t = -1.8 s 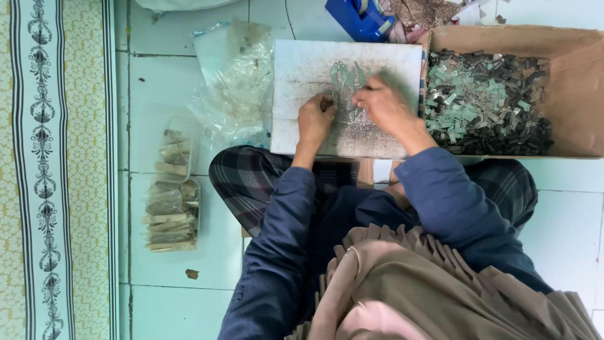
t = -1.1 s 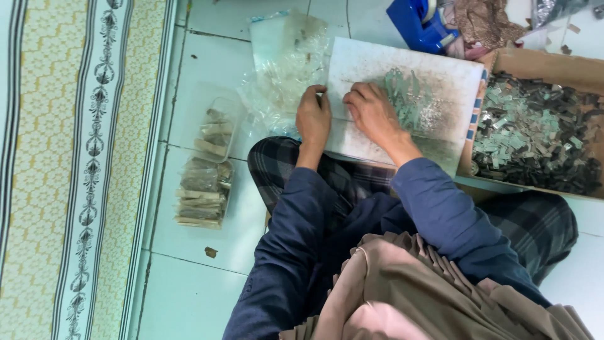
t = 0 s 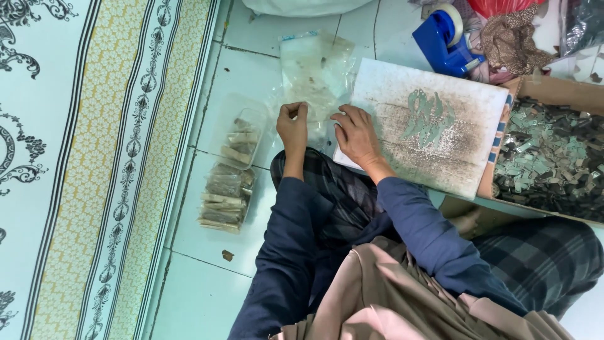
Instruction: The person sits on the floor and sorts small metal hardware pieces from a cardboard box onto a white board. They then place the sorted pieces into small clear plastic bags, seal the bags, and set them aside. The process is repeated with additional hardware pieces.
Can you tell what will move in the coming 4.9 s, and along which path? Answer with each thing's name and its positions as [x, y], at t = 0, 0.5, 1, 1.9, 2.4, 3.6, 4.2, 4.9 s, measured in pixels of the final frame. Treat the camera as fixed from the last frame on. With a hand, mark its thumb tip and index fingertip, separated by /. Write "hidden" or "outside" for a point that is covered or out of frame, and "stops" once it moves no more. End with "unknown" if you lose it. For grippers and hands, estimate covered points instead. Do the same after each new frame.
small clear plastic bag: [316, 111] [346, 138] [432, 130] [418, 182] [414, 150] [426, 103] [416, 105] [428, 103]
flat metal piece: hidden hidden hidden hidden hidden hidden [437, 122] [423, 107]
left hand: [303, 104]/[303, 106] [340, 123]/[339, 125] [354, 142]/[357, 132] [428, 197]/[418, 153] [396, 146]/[403, 130] [413, 78]/[412, 63] [405, 94]/[407, 82] [415, 85]/[415, 76]
right hand: [335, 124]/[333, 117] [354, 149]/[368, 121] [487, 127]/[487, 119] [426, 172]/[435, 168] [439, 111]/[446, 108] [438, 127]/[448, 112] [428, 131]/[439, 113] [463, 86]/[473, 74]

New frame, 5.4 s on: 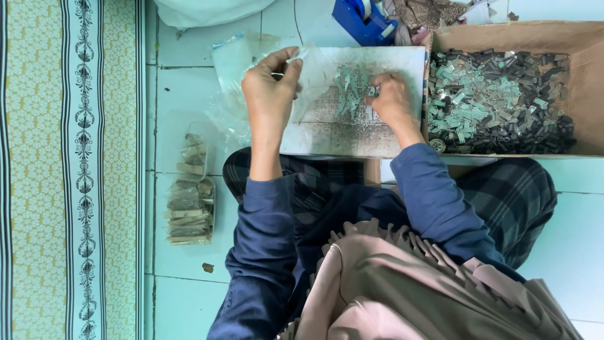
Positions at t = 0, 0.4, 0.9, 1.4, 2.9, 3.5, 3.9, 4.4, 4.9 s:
small clear plastic bag: [313, 80] [326, 76] [301, 72] [323, 78] [317, 84] [323, 80] [282, 76] [331, 84] [297, 84]
flat metal piece: [371, 96] [378, 63] hidden hidden hidden hidden hidden hidden hidden
flat metal piece: hidden hidden hidden hidden [355, 92] [355, 40] hidden hidden hidden
left hand: [296, 62]/[296, 51] [311, 61]/[312, 52] [280, 50]/[282, 42] [309, 65]/[311, 57] [300, 67]/[301, 57] [305, 60]/[306, 50] [259, 65]/[256, 49] [316, 67]/[316, 56] [273, 63]/[272, 52]
right hand: [362, 101]/[370, 86] [388, 44]/[401, 37] [362, 66]/[364, 63] [361, 86]/[358, 80] [352, 89]/[360, 81] [349, 42]/[360, 26] [348, 88]/[350, 79] [364, 92]/[366, 89] [361, 65]/[360, 60]

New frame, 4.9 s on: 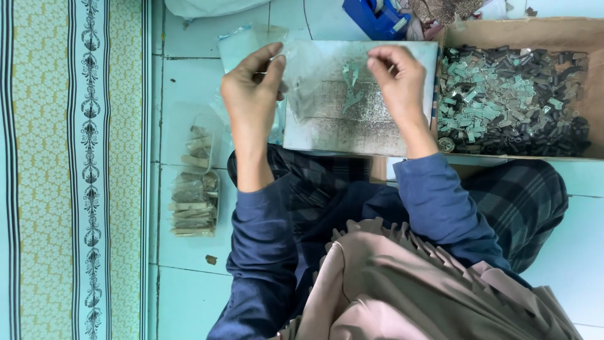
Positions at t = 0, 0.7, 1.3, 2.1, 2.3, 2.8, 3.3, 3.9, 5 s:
small clear plastic bag: [304, 80] [322, 81] [295, 81] [324, 84] [332, 77] [329, 85] [318, 79] [329, 79] [327, 82]
flat metal piece: [354, 97] [371, 75] hidden hidden hidden hidden hidden hidden hidden
flat metal piece: hidden hidden hidden [353, 98] [357, 98] [332, 69] hidden hidden hidden
flat metal piece: hidden hidden hidden [351, 73] [351, 73] [350, 74] [350, 74] [364, 41] hidden
left hand: [280, 59]/[279, 47] [304, 67]/[306, 57] [271, 64]/[270, 52] [306, 67]/[307, 57] [310, 62]/[310, 49] [313, 53]/[314, 43] [298, 59]/[298, 47] [308, 56]/[308, 44] [304, 57]/[306, 42]
right hand: [370, 61]/[369, 56] [380, 79]/[381, 73] [345, 94]/[355, 88] [352, 105]/[358, 98] [357, 103]/[355, 97] [346, 44]/[348, 27] [347, 78]/[353, 71] [370, 50]/[371, 40] [363, 69]/[366, 53]

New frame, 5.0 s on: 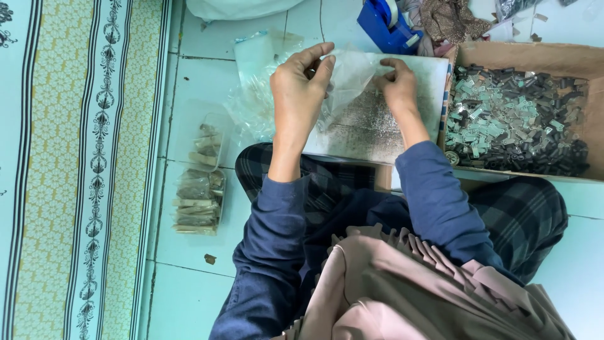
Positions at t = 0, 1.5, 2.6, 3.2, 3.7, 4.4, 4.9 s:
small clear plastic bag: [347, 85] [388, 57] [377, 143] [381, 121] [379, 119] stops
left hand: [329, 60]/[330, 46] [307, 93]/[313, 81] [395, 124]/[399, 100] [369, 143]/[380, 139] [352, 135]/[345, 115] [375, 154]/[377, 129] [371, 151]/[371, 142]
right hand: [376, 78]/[380, 63] [390, 49]/[381, 47] [379, 166]/[373, 160] [391, 153]/[385, 147] [389, 136]/[402, 117] [377, 159]/[382, 137] [390, 146]/[391, 139]

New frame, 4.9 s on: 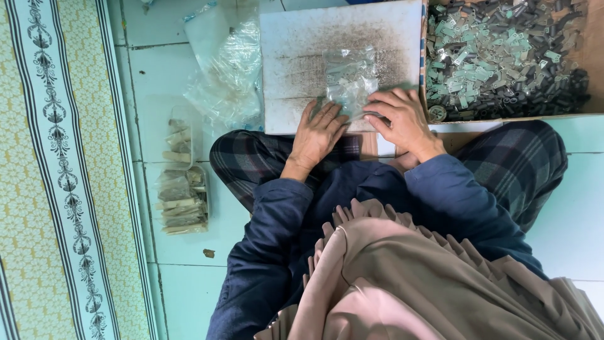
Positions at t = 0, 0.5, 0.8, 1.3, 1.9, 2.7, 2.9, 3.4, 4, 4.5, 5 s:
small clear plastic bag: [351, 85] [350, 79] [350, 79] [350, 79] [349, 79] [349, 70] [350, 68] [350, 68] [359, 71] stops
left hand: [348, 125]/[347, 116] [333, 99]/[331, 96] [334, 99]/[345, 90] [343, 113]/[341, 96] [332, 94]/[338, 84] [337, 79]/[334, 75] [338, 71]/[333, 68] [340, 71]/[349, 60] [335, 77]/[349, 60] stops
right hand: [367, 117]/[366, 109] [366, 88]/[370, 81] [368, 87]/[370, 84] [365, 104]/[367, 93] [367, 85]/[372, 77] [369, 67]/[377, 66] [370, 56]/[377, 59] [365, 43]/[379, 41] outside outside outside

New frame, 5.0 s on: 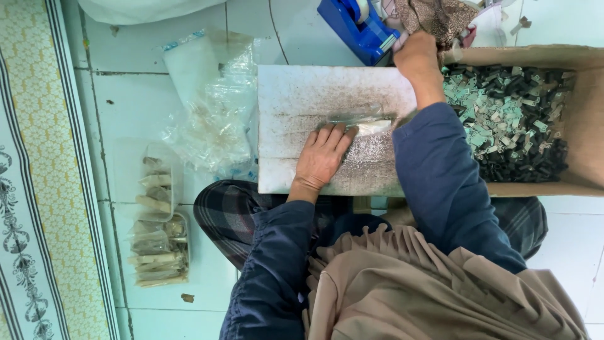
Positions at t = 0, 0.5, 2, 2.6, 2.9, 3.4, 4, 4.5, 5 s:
small clear plastic bag: [361, 126] [359, 128] [311, 136] [152, 175] [146, 171] stops
brown patterned cloth: [437, 16] [437, 16] [437, 16] [437, 16] [437, 16] [437, 16] outside [535, 80] [455, 189]
strip of clear tape: [394, 41] [358, 125] hidden hidden hidden hidden hidden hidden hidden
left hand: [338, 141]/[354, 128] [346, 139]/[350, 132] [293, 160]/[281, 138] [129, 186]/[105, 184] [143, 179]/[135, 166] [323, 104]/[334, 90] [394, 130]/[401, 120] [393, 138]/[402, 112] [491, 254]/[493, 222]
right hand: [395, 55]/[399, 53] [363, 116]/[365, 113] [309, 152]/[306, 137] [154, 200]/[139, 185] [178, 178]/[173, 165] [368, 93]/[363, 81] outside/[442, 23] outside [476, 214]/[472, 190]

